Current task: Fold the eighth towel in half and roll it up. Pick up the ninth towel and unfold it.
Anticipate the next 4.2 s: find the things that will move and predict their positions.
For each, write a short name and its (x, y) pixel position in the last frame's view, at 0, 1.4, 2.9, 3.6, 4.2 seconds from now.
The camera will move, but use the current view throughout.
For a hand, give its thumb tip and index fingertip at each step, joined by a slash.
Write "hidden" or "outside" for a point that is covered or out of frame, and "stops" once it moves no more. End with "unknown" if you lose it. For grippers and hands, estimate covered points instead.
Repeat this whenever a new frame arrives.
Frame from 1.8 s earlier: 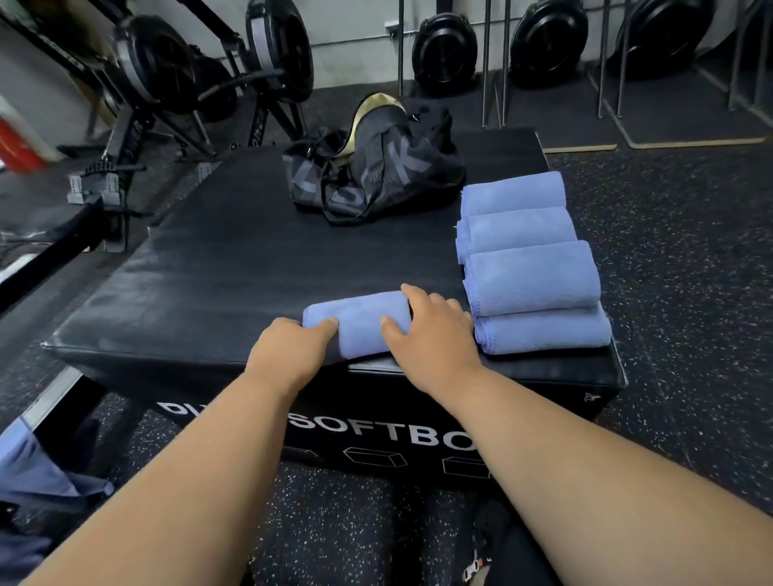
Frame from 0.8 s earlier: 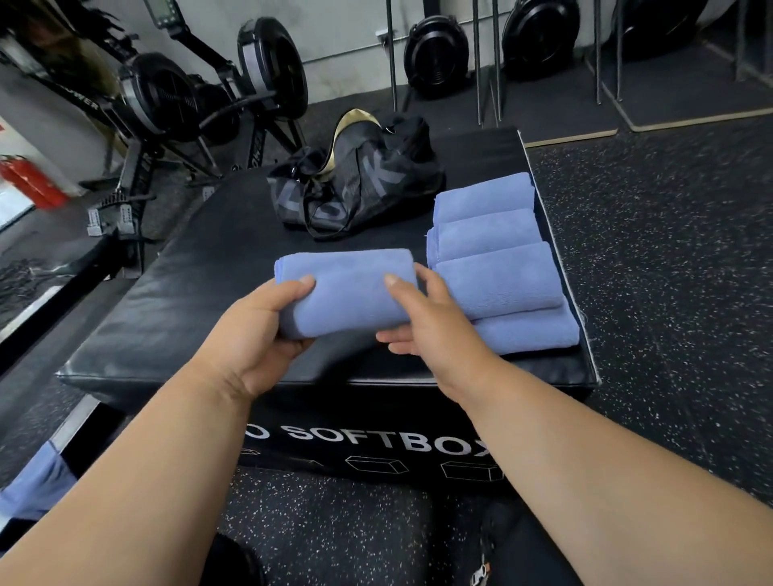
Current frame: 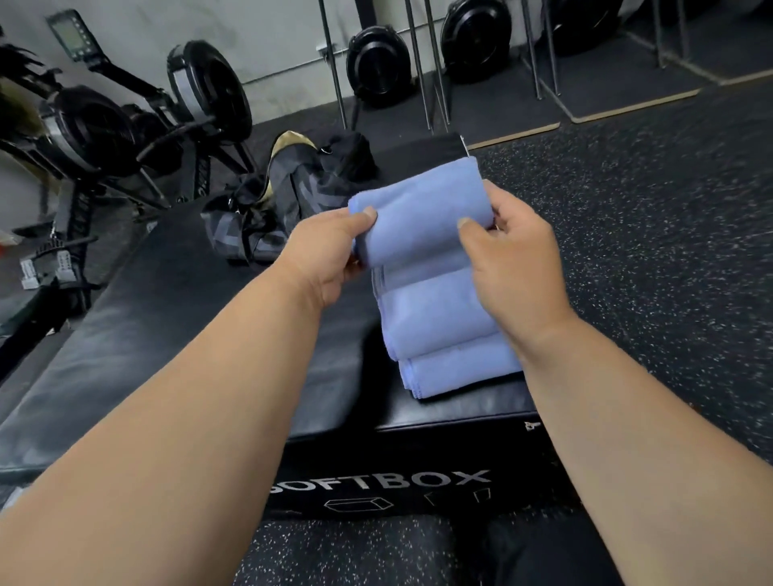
light blue towel: (420, 214) (414, 230) stops
left hand: (373, 215)/(379, 213) (231, 364)/(236, 355) outside outside (5, 584)/outside
right hand: (469, 228)/(454, 216) (252, 380)/(234, 359) outside outside outside

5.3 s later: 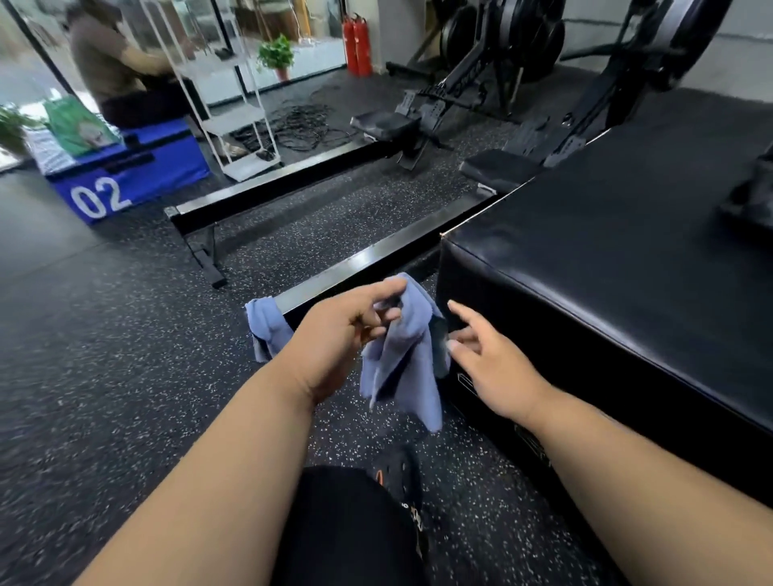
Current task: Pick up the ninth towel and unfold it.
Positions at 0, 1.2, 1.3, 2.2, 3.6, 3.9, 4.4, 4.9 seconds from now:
light blue towel: (407, 350) outside outside outside outside outside outside outside
left hand: (377, 323)/(411, 294) outside outside (651, 509)/(637, 443) outside outside (697, 558)/(668, 574) (723, 553)/(740, 562)

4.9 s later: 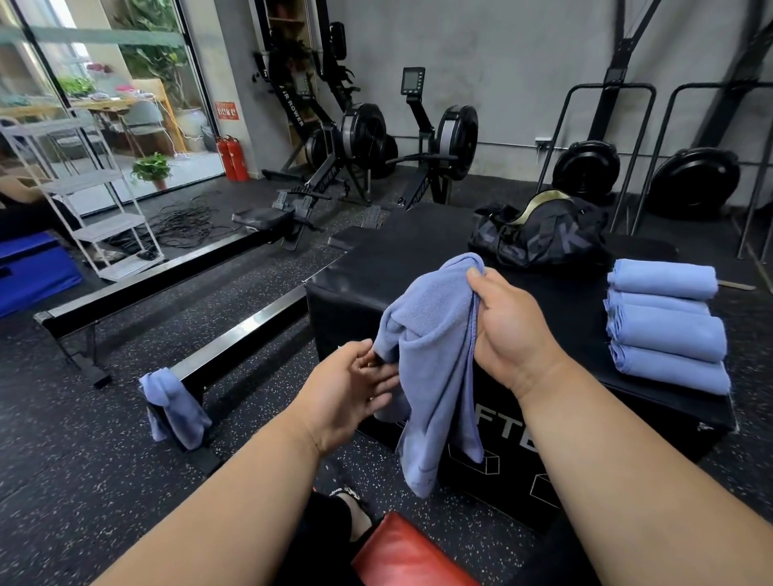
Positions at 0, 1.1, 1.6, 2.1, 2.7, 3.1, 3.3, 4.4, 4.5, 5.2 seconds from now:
light blue towel: (432, 362) (425, 383) (422, 364) (429, 374) (420, 381) (405, 368) (406, 360) (418, 380) (422, 381) (427, 355)
left hand: (379, 346)/(392, 352) (371, 347)/(370, 357) (374, 348)/(377, 375) (379, 350)/(388, 366) (344, 332)/(343, 319) (302, 289)/(292, 279) (318, 281)/(311, 272) (320, 310)/(314, 293) (329, 330)/(323, 303) (329, 316)/(332, 302)
right hand: (467, 275)/(447, 280) (457, 264)/(442, 267) (457, 264)/(442, 266) (461, 270)/(446, 270) (472, 271)/(457, 271) (509, 323)/(488, 302) (520, 322)/(509, 302) (523, 331)/(504, 315) (519, 320)/(507, 304) (529, 299)/(524, 286)

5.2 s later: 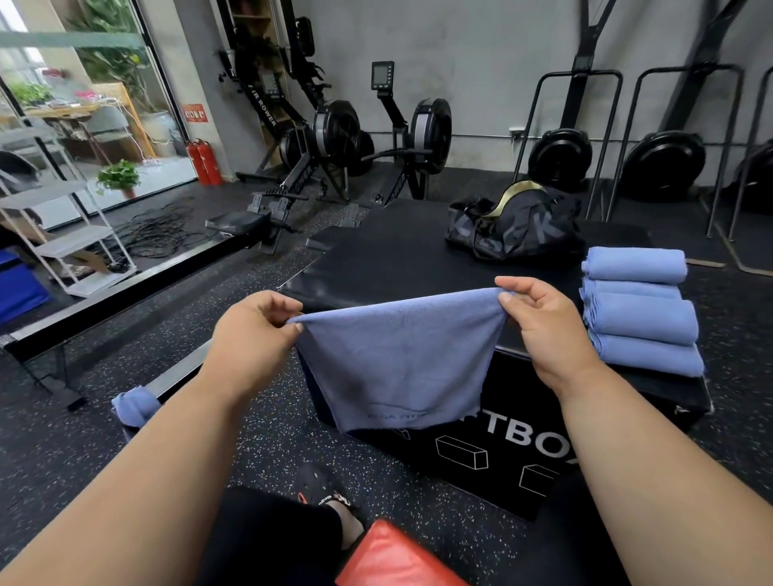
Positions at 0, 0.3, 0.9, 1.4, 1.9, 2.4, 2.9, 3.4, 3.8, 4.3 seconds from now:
light blue towel: (401, 360) (414, 349) (444, 267) (441, 295) (442, 295) (440, 292) (432, 294) stops
left hand: (297, 326)/(300, 312) (319, 303)/(317, 286) (370, 197)/(366, 187) (385, 318)/(377, 327) (390, 320)/(396, 336) (392, 325)/(402, 332) (388, 328)/(394, 336) (403, 342)/(416, 339) (414, 342)/(424, 342) (391, 332)/(395, 328)
right hand: (502, 296)/(496, 283) (513, 283)/(512, 271) (495, 192)/(490, 181) (504, 322)/(505, 317) (482, 340)/(485, 326) (494, 317)/(488, 313) (493, 325)/(484, 310) (509, 309)/(498, 300) (507, 324)/(499, 315) (520, 325)/(512, 313)

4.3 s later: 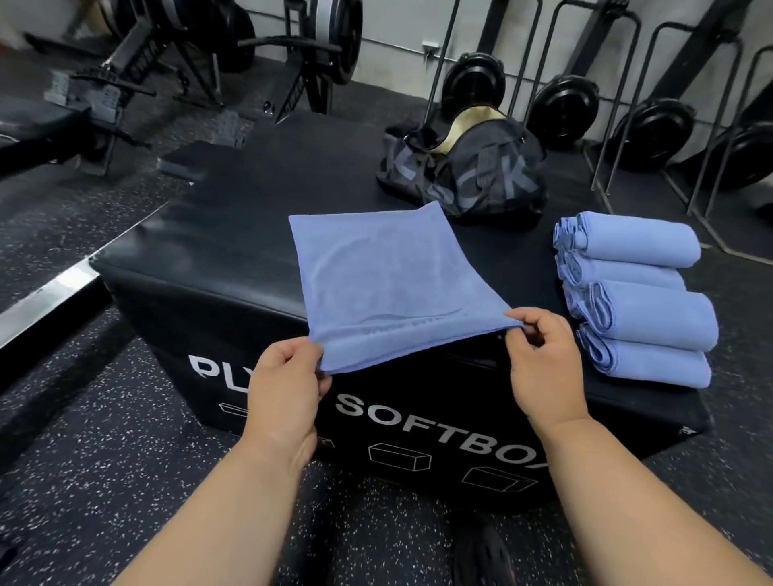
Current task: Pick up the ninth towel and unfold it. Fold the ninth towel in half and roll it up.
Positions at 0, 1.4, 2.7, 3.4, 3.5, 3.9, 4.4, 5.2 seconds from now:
light blue towel: (386, 284) (384, 301) (386, 302) (379, 302) (379, 302) (379, 304) (379, 302) (455, 387)
left hand: (319, 349)/(326, 342) (297, 365)/(308, 355) (288, 354)/(297, 349) (275, 352)/(261, 340) (274, 352)/(262, 342) (280, 359)/(271, 354) (271, 348)/(255, 333) (261, 387)/(272, 367)
right hand: (513, 330)/(505, 313) (503, 368)/(495, 363) (508, 362)/(497, 357) (492, 385)/(481, 370) (488, 394)/(481, 372) (488, 375)/(478, 365) (493, 344)/(485, 351) (593, 419)/(618, 392)

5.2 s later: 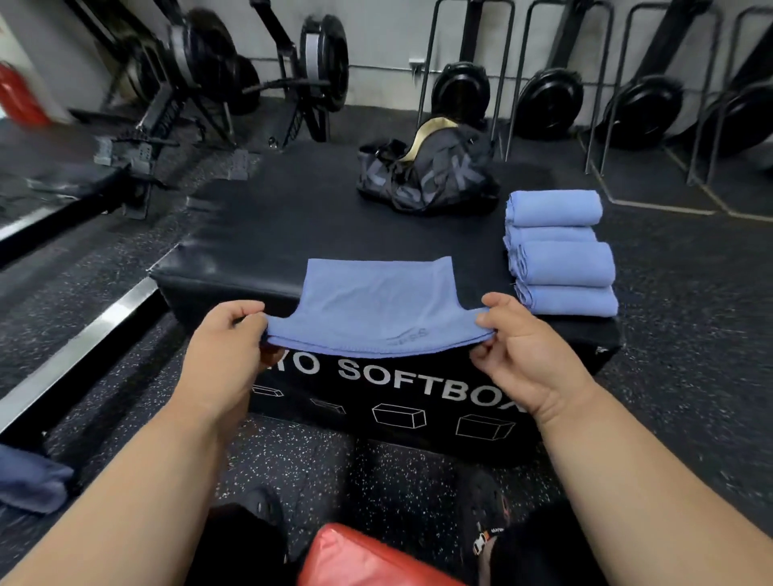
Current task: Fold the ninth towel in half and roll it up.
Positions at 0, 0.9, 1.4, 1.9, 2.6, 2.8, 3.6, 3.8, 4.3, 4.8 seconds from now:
light blue towel: (379, 308) (501, 472) outside outside outside outside (338, 440) (340, 399) (317, 385) (319, 383)
left hand: (261, 318)/(267, 307) (398, 309)/(407, 292) (555, 483)/(524, 441) (510, 554)/(498, 511) (445, 551)/(477, 498) (435, 512)/(457, 457) (285, 231)/(425, 133) (235, 133)/outside (231, 26)/outside (96, 236)/(96, 132)
right hand: (475, 322)/(482, 299) (602, 410)/(586, 369) (530, 485)/(525, 445) (491, 500)/(449, 439) (474, 509)/(408, 454) (462, 508)/(415, 423) (407, 488)/(406, 449) (412, 473)/(409, 446) (373, 513)/(389, 467) (498, 424)/(503, 423)

